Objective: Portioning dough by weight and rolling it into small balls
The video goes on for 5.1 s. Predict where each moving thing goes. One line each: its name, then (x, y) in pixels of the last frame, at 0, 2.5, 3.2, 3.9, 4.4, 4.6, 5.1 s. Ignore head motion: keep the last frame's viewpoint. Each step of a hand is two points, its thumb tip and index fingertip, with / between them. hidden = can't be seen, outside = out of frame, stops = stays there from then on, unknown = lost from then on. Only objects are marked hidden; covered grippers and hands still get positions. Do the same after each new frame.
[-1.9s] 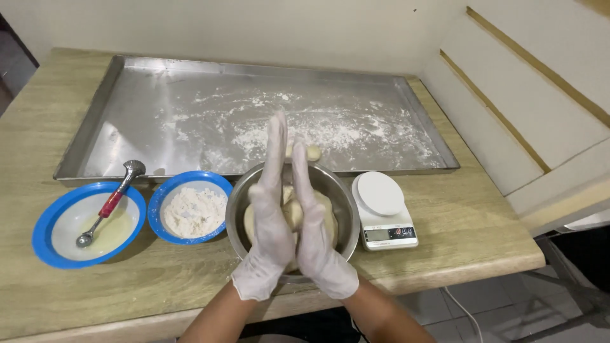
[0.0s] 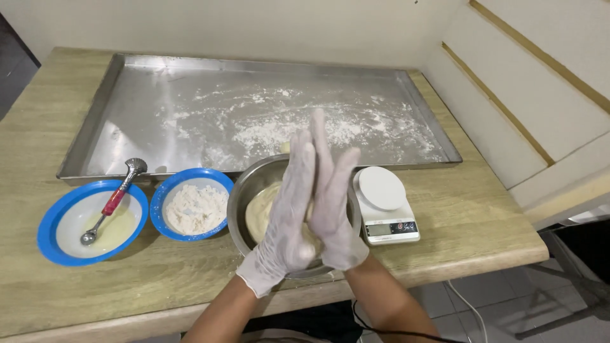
small dough ball: hidden (293, 213) (305, 205) (284, 202) (297, 208) (310, 208) (303, 205)
left hand: (301, 247)/(300, 146) (266, 184)/(277, 108) (281, 221)/(296, 139) (252, 180)/(273, 102) (271, 195)/(285, 108) (281, 213)/(312, 135) (286, 214)/(301, 127)
right hand: (321, 143)/(309, 115) (362, 169)/(297, 136) (349, 151)/(311, 111) (334, 192)/(304, 128) (345, 183)/(311, 130) (371, 159)/(335, 99) (343, 164)/(311, 121)

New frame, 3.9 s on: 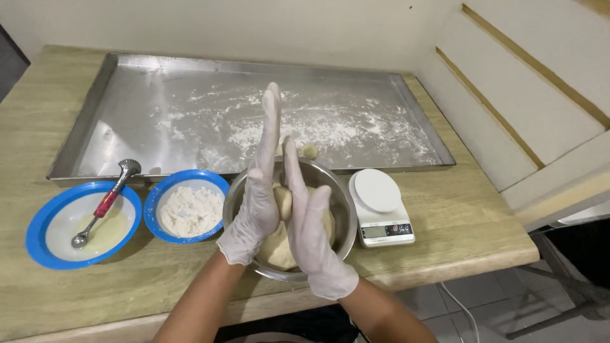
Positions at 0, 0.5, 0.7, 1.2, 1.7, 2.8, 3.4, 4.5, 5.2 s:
small dough ball: (282, 201) (295, 207) (308, 207) (301, 204) (285, 203) (273, 182) (270, 178) (273, 168) (268, 168)
left hand: (251, 178)/(272, 101) (270, 194)/(283, 108) (280, 211)/(311, 135) (285, 212)/(299, 127) (255, 188)/(277, 115) (252, 157)/(252, 119) (245, 154)/(251, 123) (268, 148)/(282, 151) (269, 147)/(281, 146)
right hand: (333, 191)/(303, 128) (343, 182)/(309, 130) (369, 158)/(333, 99) (341, 163)/(309, 121) (249, 226)/(232, 188) (279, 164)/(267, 116) (293, 156)/(287, 134) (318, 136)/(292, 129) (318, 138)/(299, 127)

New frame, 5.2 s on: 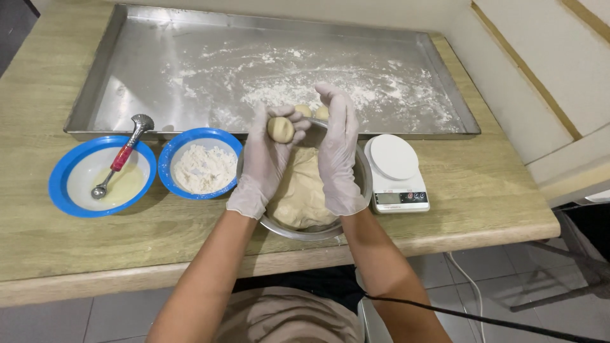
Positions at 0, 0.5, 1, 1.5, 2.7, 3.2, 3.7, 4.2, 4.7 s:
small dough ball: (280, 130) (295, 133) (311, 137) (309, 146) (300, 154) (286, 148) (284, 142) (326, 102) (345, 113)
left hand: (282, 106)/(294, 107) (309, 124)/(318, 95) (303, 137)/(316, 91) (286, 137)/(319, 94) (272, 129)/(307, 97) (255, 111)/(294, 96) (246, 109)/(295, 103) (265, 101)/(289, 91) (313, 165)/(307, 138)
right hand: (334, 96)/(315, 84) (330, 96)/(315, 87) (329, 129)/(321, 99) (347, 98)/(314, 84) (337, 100)/(300, 86) (302, 109)/(277, 73) (283, 142)/(278, 102) (306, 123)/(307, 90) (341, 123)/(337, 104)

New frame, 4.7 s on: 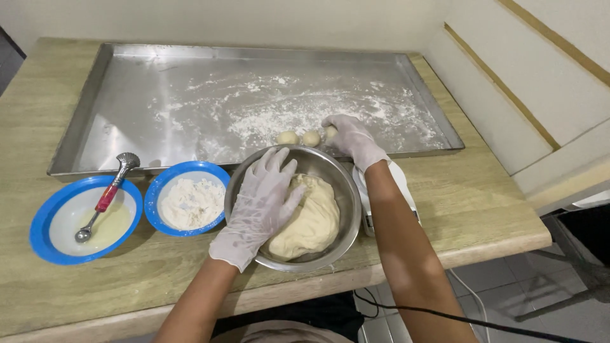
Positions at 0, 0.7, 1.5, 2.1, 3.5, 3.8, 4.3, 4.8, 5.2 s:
large dough mass: (302, 215) (302, 215) (300, 216) (296, 219) (290, 224) (294, 225) stops
left hand: (301, 188)/(294, 162) (301, 185)/(292, 161) (303, 212)/(292, 173) (276, 179)/(274, 168) (306, 190)/(297, 181) (289, 182)/(293, 178) (305, 196)/(307, 177) (296, 177)/(303, 168) (311, 194)/(302, 180)
right hand: (328, 143)/(323, 126) (338, 145)/(329, 129) (301, 168)/(291, 158) (272, 195)/(274, 179) (289, 170)/(292, 138) (272, 189)/(276, 155) (323, 143)/(328, 145) (273, 186)/(285, 151) (282, 171)/(286, 163)

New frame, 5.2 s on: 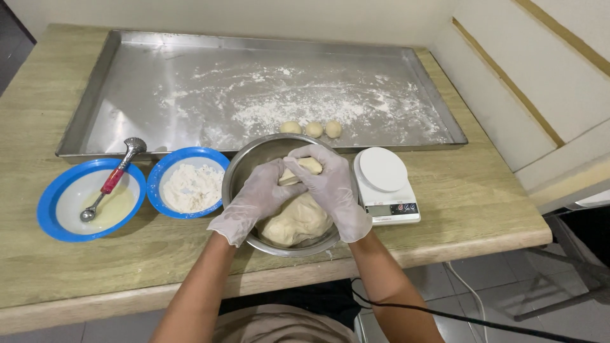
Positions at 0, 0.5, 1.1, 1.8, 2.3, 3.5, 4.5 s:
left hand: (313, 185)/(304, 172) (289, 172)/(290, 168) (302, 195)/(292, 176) (276, 176)/(283, 163) (304, 189)/(298, 173) (306, 181)/(301, 159) (311, 183)/(304, 178)
right hand: (285, 162)/(289, 154) (285, 160)/(290, 143) (284, 162)/(286, 149) (272, 181)/(280, 151) (276, 172)/(282, 156) (286, 163)/(293, 147) (298, 144)/(302, 145)

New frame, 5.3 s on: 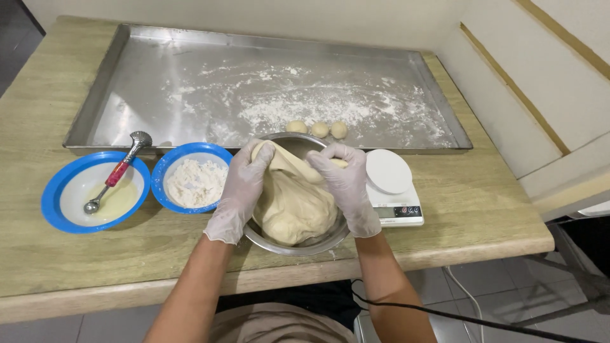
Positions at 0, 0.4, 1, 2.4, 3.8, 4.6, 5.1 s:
large dough mass: (294, 200) (294, 199) (302, 205) (302, 204) (295, 206) (306, 206) (298, 208)
torn dough piece: hidden hidden (308, 160) (389, 166) stops
left hand: (272, 144)/(277, 150) (266, 145)/(271, 146) (297, 169)/(298, 153) (295, 173)/(301, 154) (295, 185)/(288, 166) (305, 240)/(305, 162) (300, 203)/(298, 176)
right hand: (306, 152)/(312, 157) (318, 157)/(326, 171) (286, 171)/(299, 146) (381, 148)/(380, 143) (293, 152)/(294, 171) (333, 129)/(319, 167) (322, 132)/(285, 164)

